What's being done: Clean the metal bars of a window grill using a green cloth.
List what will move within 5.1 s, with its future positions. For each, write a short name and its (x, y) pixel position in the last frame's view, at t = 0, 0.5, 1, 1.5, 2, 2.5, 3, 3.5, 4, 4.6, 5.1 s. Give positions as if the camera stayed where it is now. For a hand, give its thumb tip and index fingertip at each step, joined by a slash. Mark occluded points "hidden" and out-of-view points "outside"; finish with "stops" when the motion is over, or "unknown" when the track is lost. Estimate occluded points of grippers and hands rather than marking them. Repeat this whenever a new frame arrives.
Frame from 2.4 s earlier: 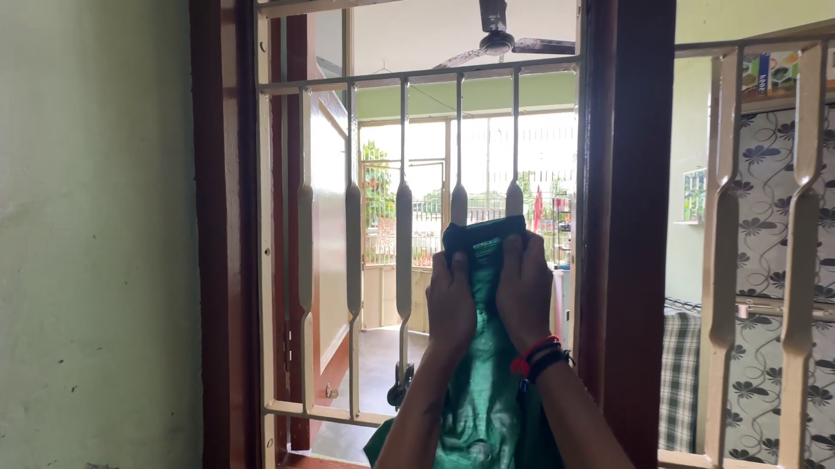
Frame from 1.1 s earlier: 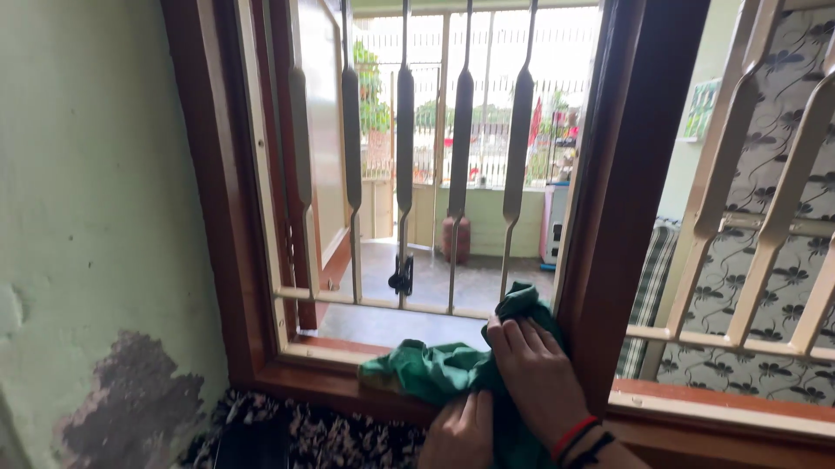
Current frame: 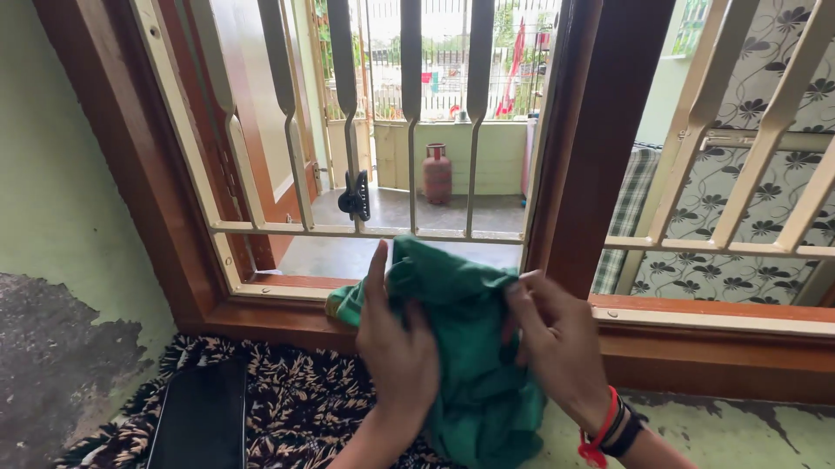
green cloth: (463, 345) (478, 331) (477, 340) (498, 341) (486, 342) (484, 342) (492, 338) (489, 335) (487, 339) (481, 337) (464, 342)
left hand: (416, 294)/(400, 251) (503, 240)/(474, 203) (504, 278)/(508, 221) (540, 263)/(541, 212) (538, 255)/(547, 222) (528, 250)/(537, 220) (470, 253)/(472, 197) (478, 233)/(481, 220) (474, 235)/(477, 214) (469, 243)/(477, 217) (410, 253)/(407, 207)
right hand: (519, 291)/(509, 296) (528, 301)/(550, 291) (539, 285)/(593, 244) (574, 252)/(662, 208) (569, 258)/(647, 210) (567, 264)/(647, 210) (569, 263)/(651, 206) (569, 259)/(648, 210) (565, 260)/(643, 215) (567, 264)/(651, 208) (564, 267)/(645, 213)

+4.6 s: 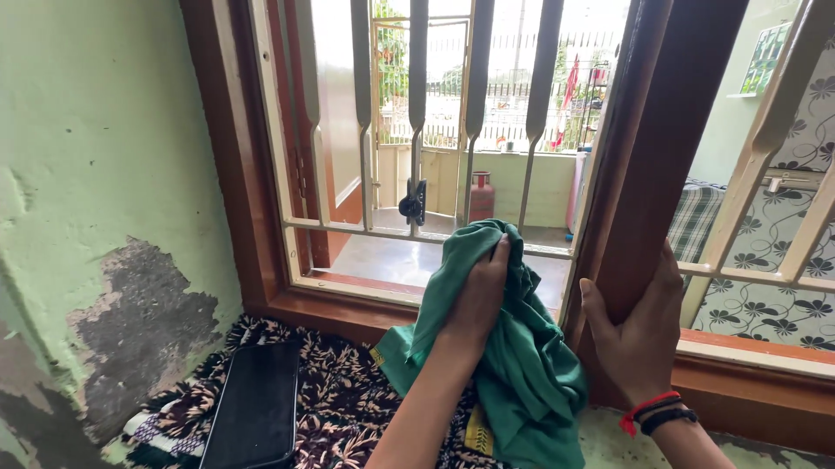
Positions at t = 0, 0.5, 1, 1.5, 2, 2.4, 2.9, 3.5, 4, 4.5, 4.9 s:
green cloth: (498, 349) (482, 350) (476, 346) (475, 340) (463, 348) (452, 333) (444, 335) (446, 351) (420, 360) (417, 366) (426, 366)
left hand: (495, 261)/(504, 237) (439, 264)/(441, 222) (448, 246)/(457, 223) (448, 247)/(455, 229) (408, 272)/(419, 242) (393, 233)/(402, 210) (397, 249)/(410, 224) (379, 265)/(385, 233) (365, 241)/(369, 234) (363, 253)/(369, 229) (346, 255)/(335, 217)
right hand: (584, 286)/(668, 241) (581, 289)/(662, 245) (584, 289)/(662, 245) (582, 293)/(661, 246) (583, 290)/(660, 244) (582, 286)/(662, 240) (587, 291)/(667, 245) (593, 292)/(673, 245) (601, 296)/(683, 253) (597, 297)/(678, 250) (590, 298)/(646, 268)

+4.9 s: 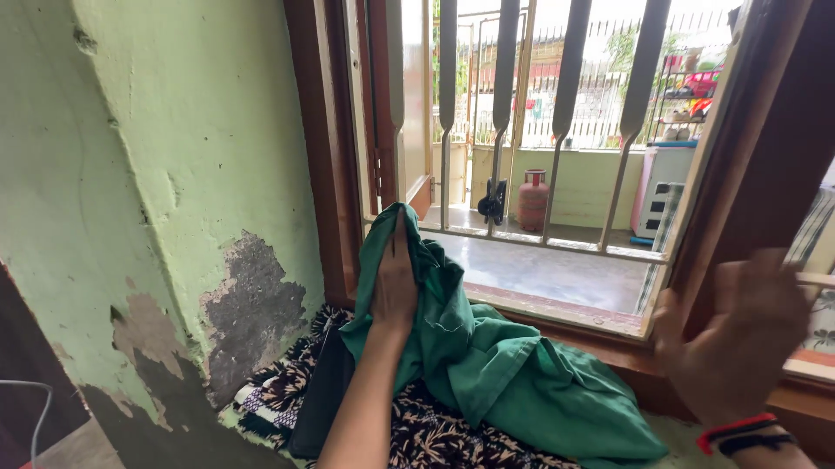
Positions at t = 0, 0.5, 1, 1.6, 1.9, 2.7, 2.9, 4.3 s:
green cloth: (483, 358) (478, 368) (478, 364) (467, 367) (488, 381) (450, 376) (536, 374) (496, 446)
left hand: (406, 247)/(397, 210) (398, 237)/(403, 221) (393, 249)/(395, 222) (395, 243)/(402, 223) (425, 325)/(427, 296) (391, 304)/(383, 275) (423, 294)/(412, 282) (483, 329)/(468, 299)
right hand: (667, 298)/(737, 266) (576, 283)/(593, 238) (572, 283)/(587, 246) (571, 294)/(585, 252) (572, 296)/(585, 253) (503, 361)/(518, 339) (593, 326)/(574, 335) (597, 355)/(598, 324)

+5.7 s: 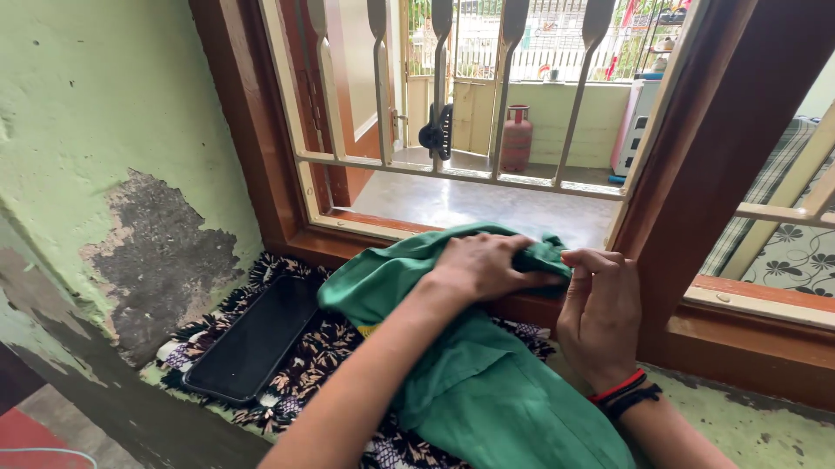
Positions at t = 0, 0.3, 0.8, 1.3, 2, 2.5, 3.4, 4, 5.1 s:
green cloth: (476, 358) (456, 354) (450, 348) (447, 349) (499, 347) (501, 350) (518, 359) (466, 343) (515, 356)
left hand: (548, 281)/(529, 244) (419, 233)/(388, 212) (398, 208)/(357, 202) (405, 223)/(372, 201) (600, 274)/(599, 247) (599, 273)/(608, 251) (541, 310)/(540, 274) (362, 236)/(344, 215) (533, 303)/(520, 266)
right hand: (579, 265)/(573, 257) (574, 269)/(570, 255) (580, 267)/(577, 252) (586, 265)/(578, 250) (668, 239)/(698, 207) (668, 244)/(706, 204) (672, 244)/(703, 207) (671, 245)/(697, 206) (619, 264)/(621, 239)

